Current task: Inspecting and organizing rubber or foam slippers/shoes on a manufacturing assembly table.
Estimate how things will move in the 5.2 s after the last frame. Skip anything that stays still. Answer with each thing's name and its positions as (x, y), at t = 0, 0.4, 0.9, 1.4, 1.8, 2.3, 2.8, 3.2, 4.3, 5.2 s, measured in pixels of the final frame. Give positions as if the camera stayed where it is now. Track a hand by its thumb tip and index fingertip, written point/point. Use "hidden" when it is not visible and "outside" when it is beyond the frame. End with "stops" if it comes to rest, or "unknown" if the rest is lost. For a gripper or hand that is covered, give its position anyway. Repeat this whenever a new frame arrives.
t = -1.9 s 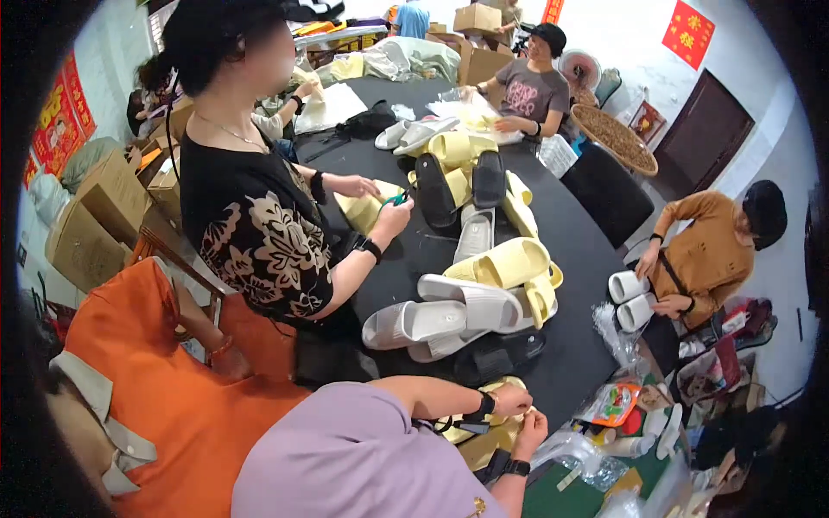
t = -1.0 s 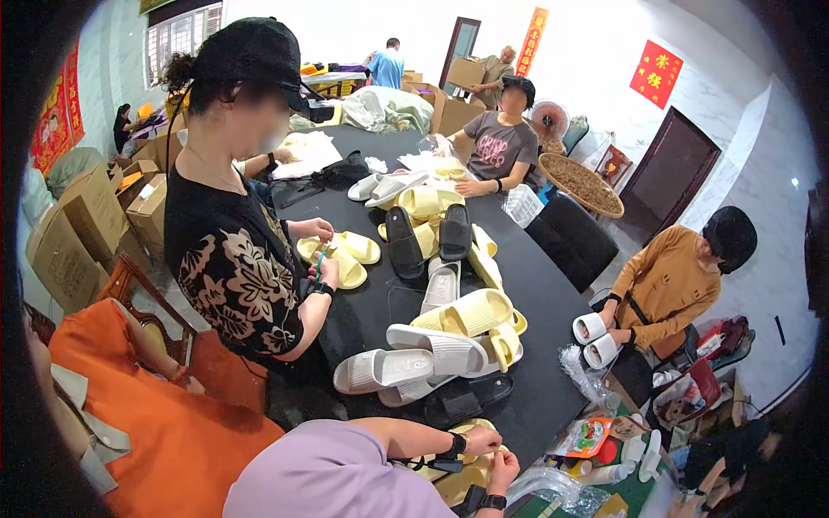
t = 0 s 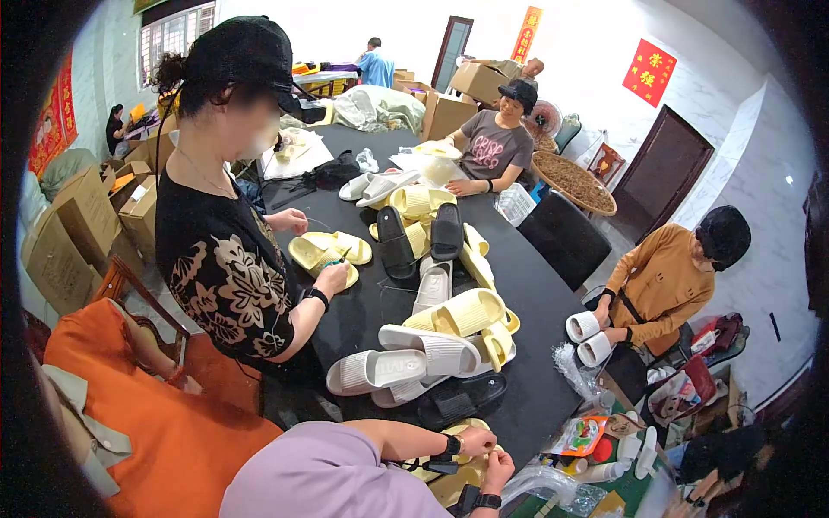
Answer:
pair of yellow slippers: (456, 464) (462, 468) (459, 458) (483, 468) (549, 517) (537, 513) stops
black slipper: (461, 399) (461, 399) (461, 399) (471, 393) (467, 385) (479, 425) (483, 431) (521, 392) stops
light grey slipper: (376, 372) (376, 372) (376, 372) (376, 372) (376, 372) (376, 372) (377, 356) (393, 355) (458, 397) (469, 445)
light grey slipper: (407, 390) (407, 390) (407, 390) (407, 390) (407, 390) (407, 390) (407, 376) (406, 377) (433, 404) (438, 444)
left hand: (489, 448)/(487, 446) (489, 443)/(497, 438) (428, 378)/(434, 371) (445, 416)/(459, 395) (437, 414)/(457, 378) (439, 433)/(466, 414) (405, 350)/(407, 334) (397, 358)/(390, 335) (452, 407)/(456, 397) (444, 433)/(457, 430)
right hand: (493, 451)/(491, 455) (509, 452)/(510, 449) (448, 467)/(453, 478) (492, 470)/(487, 487) (559, 515)/outside (478, 452)/(495, 436) (479, 442)/(491, 444) (496, 415)/(502, 406) (504, 434)/(520, 416) (479, 475)/(494, 463)

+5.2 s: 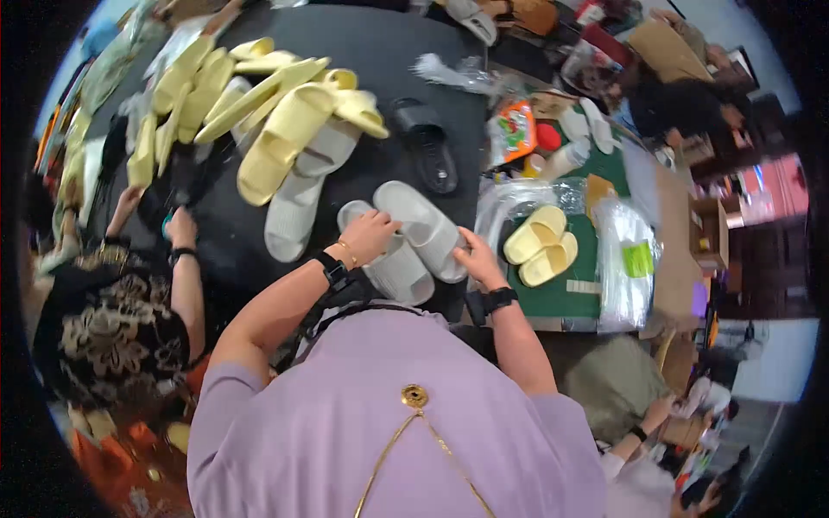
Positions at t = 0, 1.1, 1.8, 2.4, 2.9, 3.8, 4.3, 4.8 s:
light grey slipper: (421, 229) (406, 239) (429, 247) (431, 242) (429, 247) (417, 253) stops
light grey slipper: (389, 256) (379, 202) (385, 229) (384, 231) (383, 232) (372, 241) stops
thin clear plastic tie: hidden hidden hidden (533, 233) (525, 239) (506, 238) (421, 257) (392, 290)
left hand: (384, 241)/(393, 227) (389, 233)/(378, 223) (414, 248)/(405, 239) (413, 247)/(401, 244) (410, 246)/(404, 244) (426, 262)/(429, 250) (388, 216)/(398, 228) (361, 283)/(352, 291)
right hand: (455, 252)/(460, 229) (494, 257)/(492, 258) (503, 248)/(502, 253) (536, 222)/(534, 227) (528, 232)/(529, 234) (509, 238)/(507, 240) (439, 268)/(440, 267) (423, 291)/(424, 290)

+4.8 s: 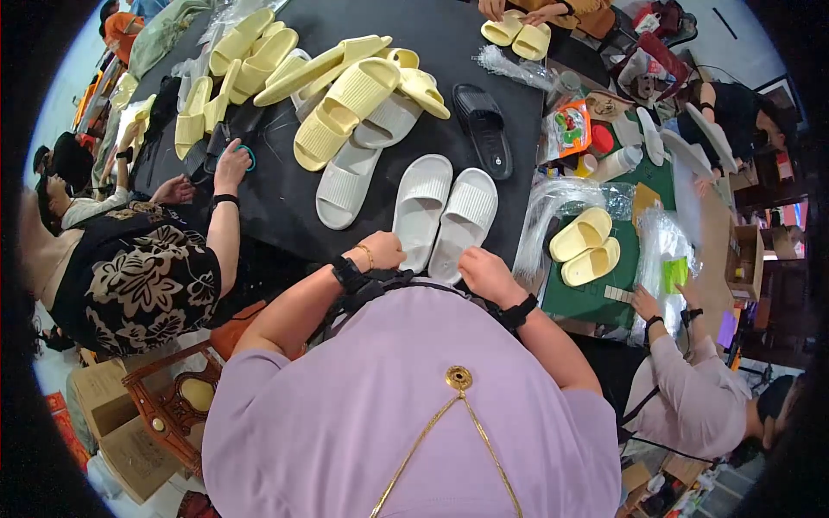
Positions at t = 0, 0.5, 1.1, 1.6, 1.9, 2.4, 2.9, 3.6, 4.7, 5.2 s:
light grey slipper: (464, 224) (464, 224) (463, 218) (466, 218) (459, 200) stops
thin clear plastic tie: (434, 263) (426, 263) (441, 212) (442, 220) (448, 224) (459, 169) (462, 152) (453, 164) (461, 168) (462, 164)
left hand: (404, 252)/(394, 260) (395, 267)/(380, 274) (427, 207)/(425, 223) (425, 219)/(419, 233) (432, 218)/(420, 230) (419, 158)/(416, 160) (441, 152)/(440, 153) (449, 165)/(448, 165) (459, 170)/(455, 170) (462, 167)/(457, 167)
right hand: (465, 268)/(466, 267) (455, 265)/(461, 266) (470, 238)/(462, 222) (466, 246)/(460, 229) (474, 244)/(468, 234) (492, 186)/(502, 192) (483, 161)/(485, 162) (458, 168)/(459, 166) (464, 171)/(466, 171) (466, 170)/(467, 170)

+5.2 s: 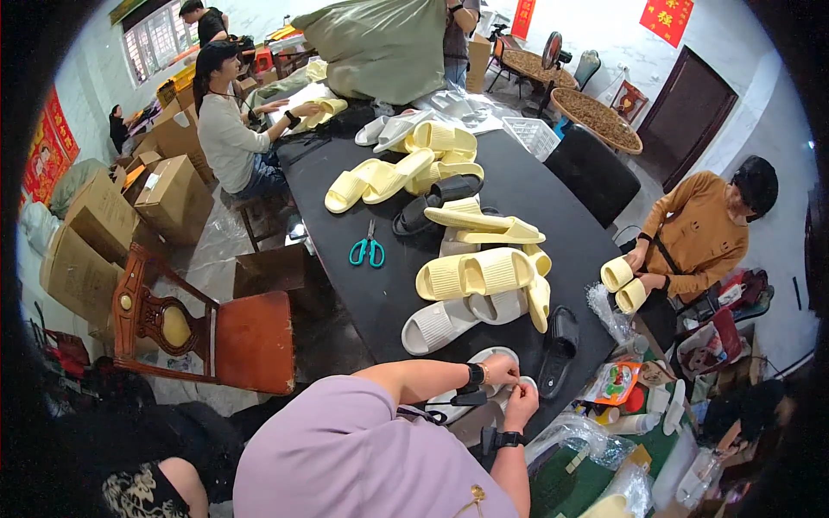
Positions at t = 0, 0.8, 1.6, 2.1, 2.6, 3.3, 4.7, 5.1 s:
light grey slipper: (508, 408) (494, 405) (508, 406) (564, 451) (564, 481) stops
light grey slipper: (473, 382) (473, 382) (475, 384) (541, 417) (577, 452) stops
yellow slipper: (482, 273) (482, 273) (484, 270) (468, 266) (511, 383) (498, 411) (511, 398) (511, 396)
yellow slipper: (448, 278) (448, 278) (465, 272) (451, 263) (493, 363) (484, 394) (471, 400) (472, 395)
left hand: (517, 382)/(514, 378) (497, 349)/(503, 338) (463, 288)/(451, 268) (442, 252)/(443, 238) (501, 353)/(512, 337) (486, 379)/(485, 364) (488, 394)/(494, 387) (494, 398)/(497, 395)
right hand: (519, 386)/(520, 386) (517, 391)/(515, 399) (488, 394)/(486, 409) (559, 436)/(548, 446) (554, 420)/(551, 415) (527, 440)/(531, 430) (517, 434)/(523, 428) (524, 436)/(527, 430)

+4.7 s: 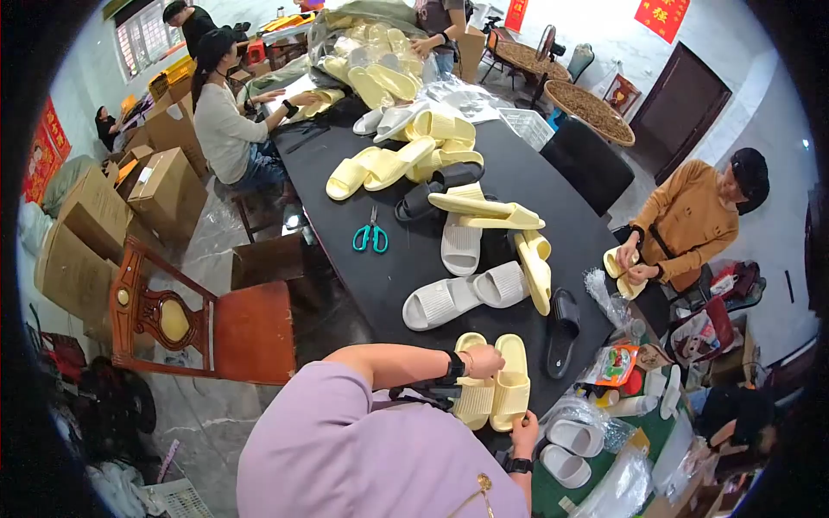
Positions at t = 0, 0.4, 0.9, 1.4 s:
yellow slipper: (473, 385) (473, 380) (482, 348) (481, 351)
right hand: (517, 418)/(522, 412) (524, 420)/(526, 415) (527, 446)/(528, 448) (524, 449)/(523, 451)

